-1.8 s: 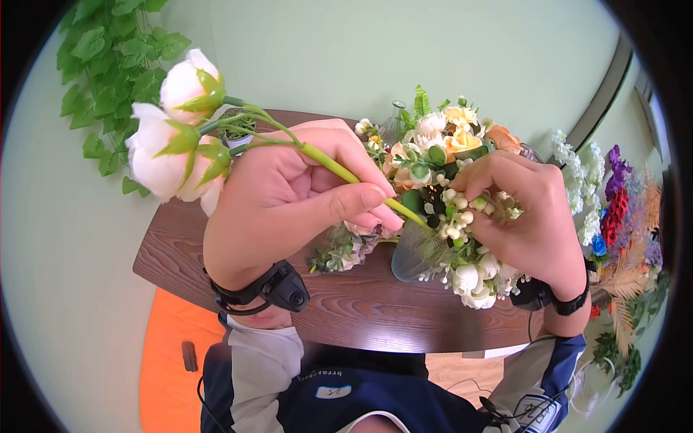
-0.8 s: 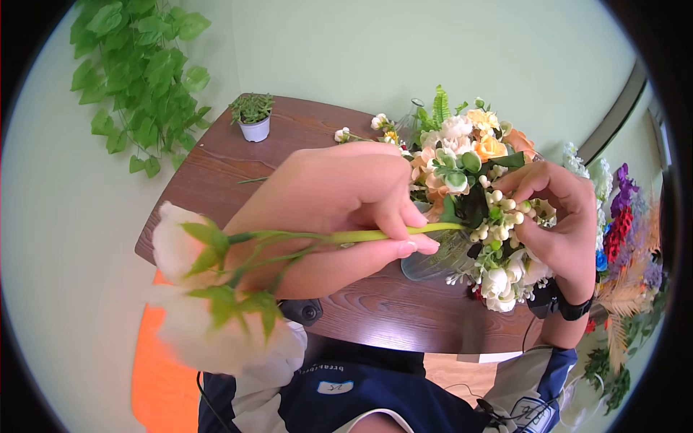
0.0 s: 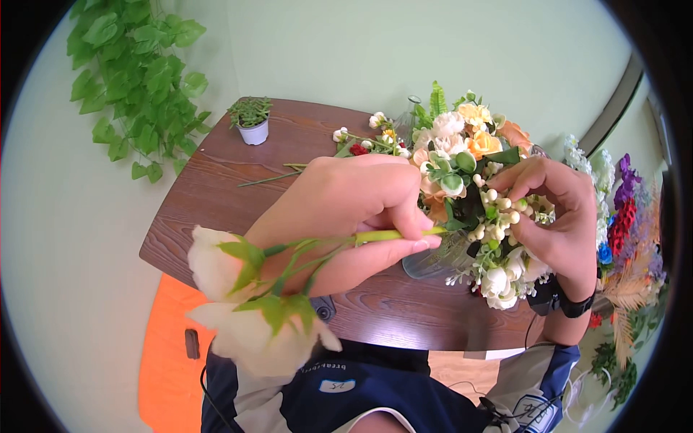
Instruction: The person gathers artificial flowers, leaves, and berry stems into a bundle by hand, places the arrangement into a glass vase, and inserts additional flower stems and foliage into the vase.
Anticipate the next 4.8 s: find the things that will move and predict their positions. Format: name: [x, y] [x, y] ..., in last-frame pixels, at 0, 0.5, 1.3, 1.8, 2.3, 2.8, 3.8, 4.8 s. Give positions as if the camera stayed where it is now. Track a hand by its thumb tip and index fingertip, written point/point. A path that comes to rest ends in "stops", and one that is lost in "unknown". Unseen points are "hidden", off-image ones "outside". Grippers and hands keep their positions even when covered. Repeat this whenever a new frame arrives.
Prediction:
white peony stem with three blooms: [309, 254] [378, 254] [411, 279] [400, 208] [388, 242] [401, 107] [392, 243] [348, 167]
left hand: [411, 236]/[395, 236] [460, 239]/[455, 229] [469, 224]/[476, 221] [477, 223]/[486, 206] [478, 230]/[481, 221] [472, 184]/[468, 182] [467, 226]/[473, 216] [466, 206]/[469, 202]
right hand: [519, 210]/[521, 199] [516, 216]/[521, 206] [518, 206]/[521, 194] [529, 250]/[538, 224] [526, 250]/[526, 238] [515, 236]/[516, 222] unknown

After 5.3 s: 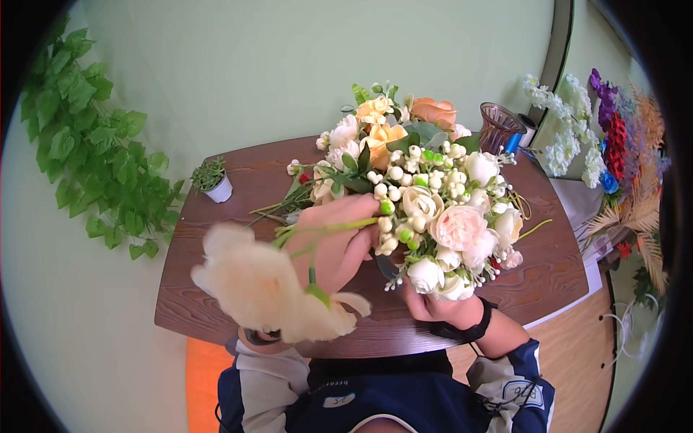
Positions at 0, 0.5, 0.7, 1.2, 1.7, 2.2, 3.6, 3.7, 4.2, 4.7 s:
white peony stem with three blooms: [298, 254] [310, 293] [303, 288] [384, 291] [399, 278] [406, 262] hidden hidden hidden hidden
white and peach bouquet in glass vase: [420, 193] [416, 195] [415, 196] [416, 195] [418, 195] [422, 193] [406, 213] [404, 212] [380, 215] [384, 215]
left hand: [370, 223]/[379, 217] [355, 265]/[365, 247] [281, 303]/[312, 247] [358, 294]/[387, 276] [380, 292]/[383, 257] [384, 270]/[390, 265] [422, 313]/[418, 204] [420, 310]/[417, 219] [454, 331]/[435, 232] [440, 329]/[431, 242]
right hand: [413, 279]/[401, 263] [416, 283]/[403, 266] [416, 282]/[408, 268] [417, 282]/[414, 266] [421, 284]/[416, 265] [425, 281]/[419, 259] [389, 281]/[382, 260] [389, 285]/[383, 265] [372, 283]/[371, 260] [377, 285]/[385, 249]

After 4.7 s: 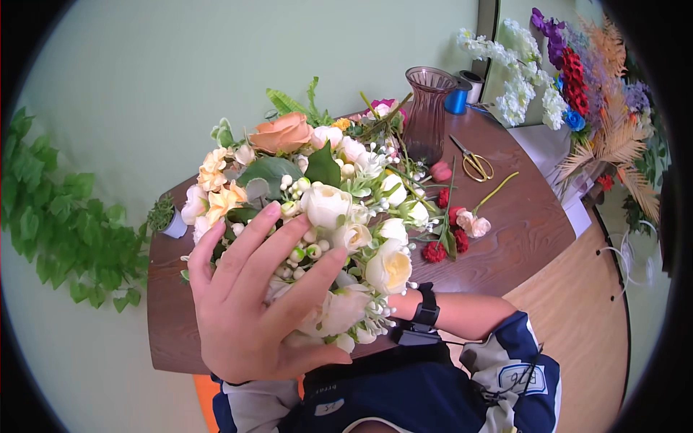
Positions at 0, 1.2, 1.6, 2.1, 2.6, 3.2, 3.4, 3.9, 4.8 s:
red tulip: [424, 182] [426, 197] [432, 189] [430, 163] [437, 157] [430, 167] [423, 168] [422, 158] [481, 27]
white and peach bouquet in glass vase: [303, 225] [291, 223] [287, 223] [275, 223] [272, 228] [260, 233] stops
left hand: [364, 348]/[330, 256] [306, 327]/[290, 254] [299, 329]/[289, 259] [299, 327]/[292, 260] [308, 331]/[291, 261] [267, 368]/[210, 252] [222, 304]/[166, 201] [265, 303]/[238, 236] [295, 320]/[262, 253]
right hand: [322, 294]/[321, 255] [438, 223]/[438, 214] [420, 198]/[416, 197] [415, 186]/[412, 176] [421, 168]/[418, 165] [410, 207]/[403, 186] [398, 217]/[420, 168] [390, 217]/[385, 200] [465, 1]/outside

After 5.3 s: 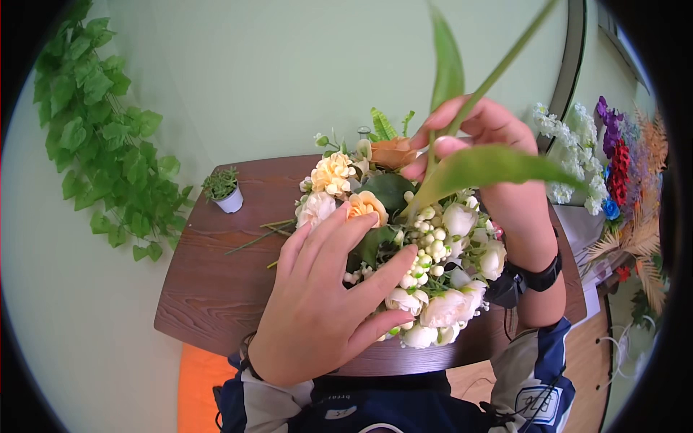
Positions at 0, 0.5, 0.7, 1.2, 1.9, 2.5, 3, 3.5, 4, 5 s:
red tulip: [466, 114] [457, 141] [453, 129] [423, 125] [425, 165] [394, 156] [380, 168] [379, 152] [391, 154] [391, 154]
left hand: [403, 321]/[401, 254] [402, 321]/[402, 251] [402, 320]/[401, 250] [402, 321]/[401, 252] [403, 322]/[403, 251] [402, 321]/[400, 251] [401, 322]/[398, 251] [402, 319]/[399, 249] [399, 325]/[389, 246] [384, 281]/[354, 239]
right hand: [441, 135]/[430, 122] [408, 204]/[393, 191] [427, 166]/[416, 154] [398, 208]/[403, 200] [398, 205]/[405, 202] [400, 181]/[397, 175] [382, 201]/[386, 193] [391, 186]/[392, 186] [498, 177]/[488, 177] [515, 225]/[508, 214]

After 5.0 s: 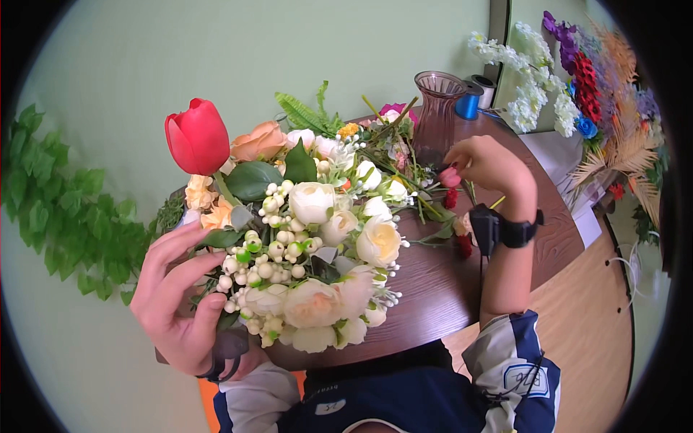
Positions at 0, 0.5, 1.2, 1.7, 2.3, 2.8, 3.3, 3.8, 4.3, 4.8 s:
dusky pink tulip with long leaves: [433, 181] [430, 182] [456, 161] [453, 110] [429, 158] [382, 292] [341, 263] [306, 224] [357, 216] [391, 256]
left hand: [236, 295]/[213, 254] [236, 296]/[213, 256] [237, 297]/[213, 258] [248, 315]/[209, 261] [292, 333]/[219, 275] [276, 317]/[249, 290] [288, 318]/[251, 294] [242, 307]/[210, 296] [262, 295]/[236, 285] [300, 312]/[266, 291]
right hand: [463, 171]/[452, 159] [443, 178]/[442, 178] [498, 164]/[511, 163] [545, 123]/[548, 136] [587, 149]/[562, 145] [533, 170]/[506, 168] [494, 165]/[486, 170] [462, 207]/[556, 104] [418, 227]/[410, 121] [413, 219]/[393, 211]

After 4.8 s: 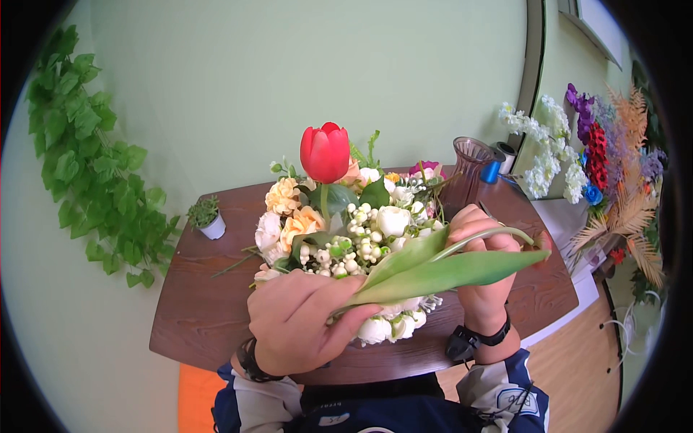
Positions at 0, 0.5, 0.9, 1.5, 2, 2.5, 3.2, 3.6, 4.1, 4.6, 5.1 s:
dusky pink tulip with long leaves: [449, 262] [457, 273] [469, 269] [478, 279] [475, 152] [407, 135] [387, 135] [404, 124] [409, 132] [426, 131] [421, 130]
left hand: [369, 304]/[352, 281] [356, 301]/[352, 285] [360, 304]/[350, 283] [382, 328]/[356, 307] [368, 336]/[346, 271] [357, 324]/[352, 285] [356, 323]/[352, 285] [357, 322]/[353, 284] [360, 322]/[346, 288] stops
right hand: [462, 243]/[449, 237] [479, 259]/[467, 250] [477, 275]/[461, 240] [483, 294]/[450, 273] [480, 135]/[460, 123] [392, 128]/[386, 139] [375, 130]/[360, 134] [390, 122]/[376, 127] [395, 136]/[379, 142] [416, 122]/[400, 124] [400, 138]/[386, 140]

